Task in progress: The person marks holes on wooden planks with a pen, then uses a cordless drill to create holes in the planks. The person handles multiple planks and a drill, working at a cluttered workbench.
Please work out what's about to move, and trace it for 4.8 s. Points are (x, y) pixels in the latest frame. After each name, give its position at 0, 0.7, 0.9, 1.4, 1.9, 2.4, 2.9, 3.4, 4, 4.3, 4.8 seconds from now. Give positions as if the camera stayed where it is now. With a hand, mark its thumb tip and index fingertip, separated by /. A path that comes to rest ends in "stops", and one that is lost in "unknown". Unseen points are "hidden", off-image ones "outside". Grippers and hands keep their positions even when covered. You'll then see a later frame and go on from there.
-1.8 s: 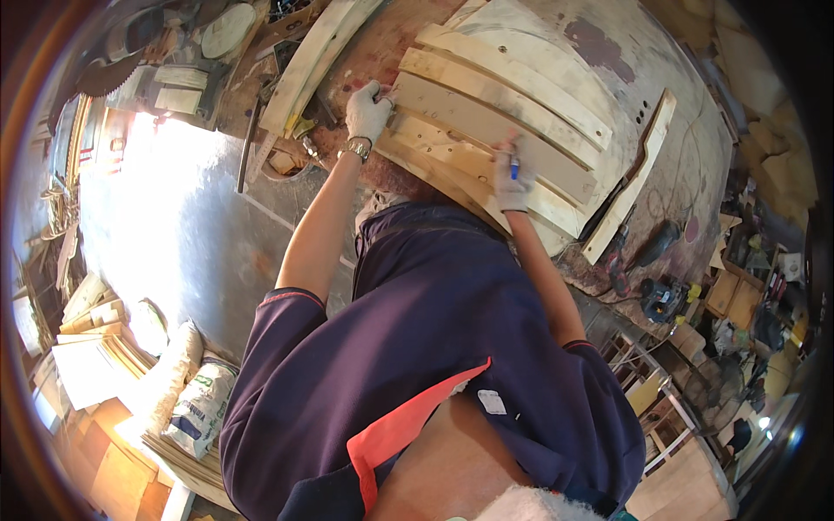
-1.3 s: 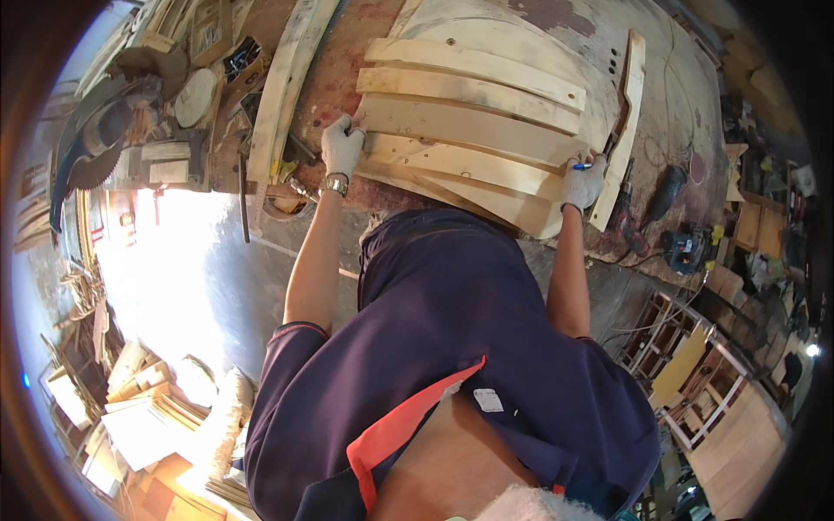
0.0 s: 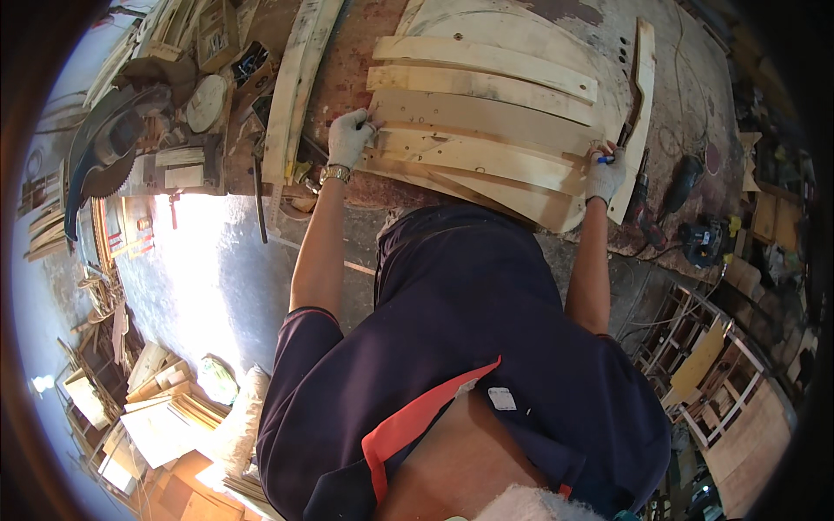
blue and white pen: (605, 159) (606, 160) (605, 159) (606, 159) (607, 158) (600, 145) (418, 148) (416, 144) (602, 205) (603, 209) (571, 172)
left hand: (377, 125)/(367, 120) (370, 127)/(364, 130) (372, 124)/(364, 130) (376, 118)/(372, 119) (377, 118)/(370, 106) (386, 124)/(385, 116) (389, 121)/(385, 121) (387, 123)/(385, 125) (386, 119)/(377, 119) (381, 120)/(368, 123) (390, 122)/(379, 121)
right hand: (597, 146)/(605, 142) (593, 148)/(604, 143) (595, 147)/(605, 142) (600, 148)/(606, 140) (599, 150)/(606, 141) (599, 132)/(605, 127) (398, 147)/(398, 144) (395, 141)/(394, 137) (593, 192)/(591, 191) (593, 198)/(591, 195) (552, 157)/(552, 154)

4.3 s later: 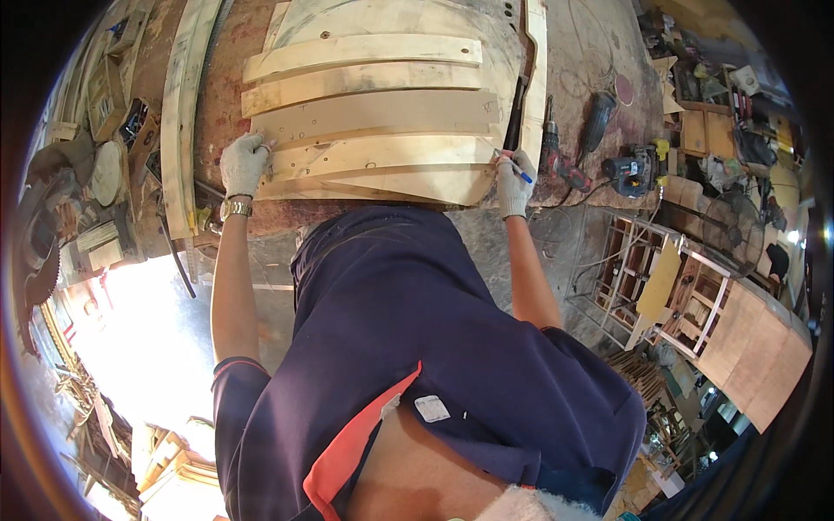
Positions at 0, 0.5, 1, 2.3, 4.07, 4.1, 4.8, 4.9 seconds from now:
blue and white pen: (515, 168) (470, 140) (306, 101) (335, 92) (371, 105) (369, 100) (339, 133) (338, 133)
thin curved brown template with holes: (375, 111) (370, 112) (374, 109) (383, 110) (380, 111) (378, 106) (359, 64) (354, 64)
left hand: (267, 143)/(255, 150) (275, 142)/(266, 144) (271, 143)/(269, 137) (277, 142)/(274, 138) (274, 136)/(262, 143) (271, 132)/(261, 141) (260, 101)/(265, 105) (254, 103)/(260, 108)
right hand: (502, 159)/(499, 157) (446, 130)/(447, 128) (284, 112)/(299, 110) (314, 99)/(323, 103) (345, 108)/(347, 111) (344, 106)/(346, 110) (319, 135)/(323, 129) (317, 133)/(320, 128)

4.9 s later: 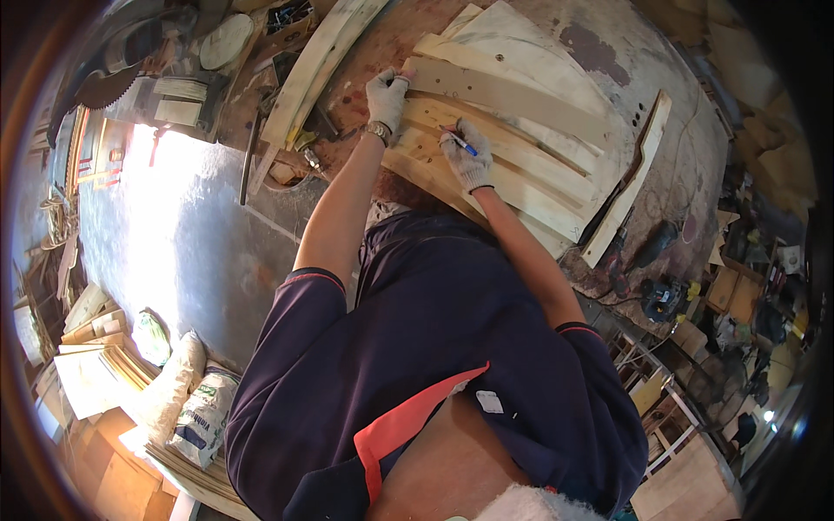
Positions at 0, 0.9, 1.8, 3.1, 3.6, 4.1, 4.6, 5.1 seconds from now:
blue and white pen: (463, 143) (469, 127) (429, 117) (592, 218) (595, 208) (519, 134) (527, 165) (546, 198)
thin curved brown template with holes: (508, 96) (509, 97) (507, 96) (505, 98) (507, 97) (262, 36) (156, 123) (501, 143)
curved pale wooden plank: (508, 111) (508, 111) (508, 111) (508, 111) (508, 111) (503, 110) (479, 135) (480, 165)
left hand: (409, 73)/(409, 80) (406, 71)/(405, 80) (404, 71)/(405, 78) (385, 73)/(386, 68) (394, 73)/(393, 80) (179, 116)/(199, 94) (102, 245)/(125, 234) (363, 129)/(458, 99)
right hand: (446, 133)/(449, 130) (452, 117)/(459, 116) (411, 114)/(416, 111) (584, 203)/(584, 202) (588, 188)/(587, 183) (512, 129)/(520, 111) (514, 169)/(521, 149) (544, 188)/(539, 169)

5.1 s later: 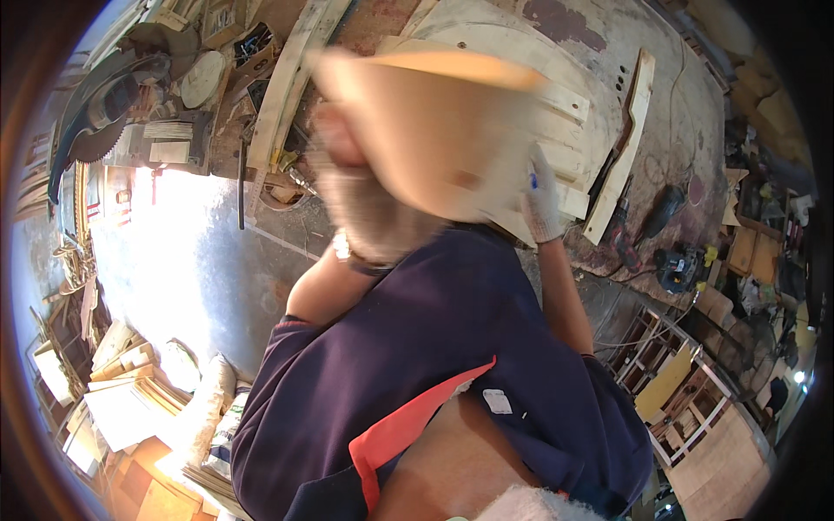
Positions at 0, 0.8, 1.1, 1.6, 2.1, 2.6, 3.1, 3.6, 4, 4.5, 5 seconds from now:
blue and white pen: (533, 178) hidden hidden hidden (596, 215) (592, 212) (596, 212) hidden hidden hidden (631, 214)
thin curved brown template with holes: (430, 130) (491, 145) (481, 171) stops
curved pale wooden plank: (462, 154) (473, 193) (473, 193) (473, 193) (473, 193) (473, 193) (473, 193) (473, 193) hidden hidden hidden
left hand: (295, 149)/(375, 99) (361, 135)/(366, 141) (376, 159)/(361, 168) (382, 178)/(365, 163) (375, 173)/(365, 155) (360, 169)/(346, 164) (365, 168)/(348, 160) (358, 167)/(344, 163) (370, 167)/(354, 163) (380, 163)/(361, 160) (399, 176)/(391, 160)
right hand: (528, 169)/(523, 150) (619, 182)/(619, 172) (584, 204)/(597, 201) (576, 206)/(587, 204) (579, 204)/(589, 204) (582, 201)/(586, 200) (581, 203)/(584, 201) (581, 206)/(585, 203) (584, 205)/(587, 201) (586, 205)/(590, 203) (601, 194)/(621, 193)

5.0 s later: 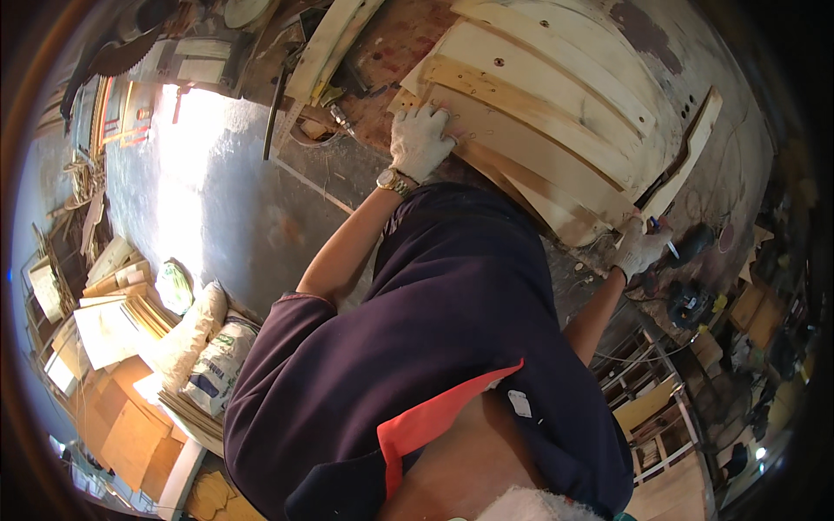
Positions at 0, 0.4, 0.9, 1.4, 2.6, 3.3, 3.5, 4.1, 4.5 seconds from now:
blue and white pen: (665, 241) (566, 125) (487, 109) (487, 111) (521, 129) (516, 133) (517, 132) (521, 153) (516, 155)
thin curved brown template with holes: (528, 152) (526, 146) (537, 150) (538, 151) (552, 159) (550, 160) (550, 160) (544, 148) (544, 149)
left hand: (448, 137)/(443, 120) (454, 134)/(444, 120) (452, 134)/(445, 115) (448, 133)/(445, 116) (464, 133)/(445, 120) (464, 131)/(442, 120) (464, 131)/(442, 117) (450, 130)/(432, 86) (447, 124)/(435, 85)
right hand: (641, 212)/(660, 218) (575, 125)/(557, 117) (476, 104)/(482, 108) (471, 108)/(476, 110) (501, 121)/(507, 124) (495, 127)/(502, 128) (498, 126)/(504, 127) (502, 143)/(506, 143) (495, 148)/(499, 146)

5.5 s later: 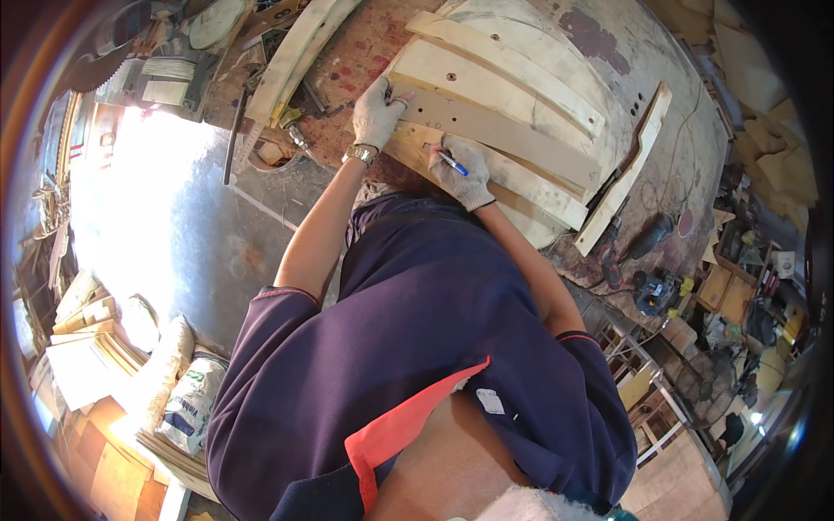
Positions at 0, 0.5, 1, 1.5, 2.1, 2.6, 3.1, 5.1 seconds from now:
blue and white pen: (451, 162) (466, 150) (462, 146) (416, 128) (426, 131) (575, 222) (582, 241) (608, 204)
thin curved brown template with holes: (499, 133) (491, 90) (491, 88) (486, 86) (487, 84) (483, 85) (484, 84) (488, 166)
left hand: (412, 95)/(391, 92) (379, 82)/(377, 87) (381, 78)/(379, 81) (374, 77)/(376, 76) (377, 75)/(379, 82) (368, 79)/(367, 75) (364, 79)/(367, 79) (414, 119)/(453, 110)
right hand: (433, 150)/(440, 151) (445, 140)/(451, 139) (444, 137)/(450, 133) (398, 128)/(402, 124) (406, 126)/(411, 122) (564, 204)/(565, 201) (575, 226)/(574, 223) (636, 203)/(613, 161)

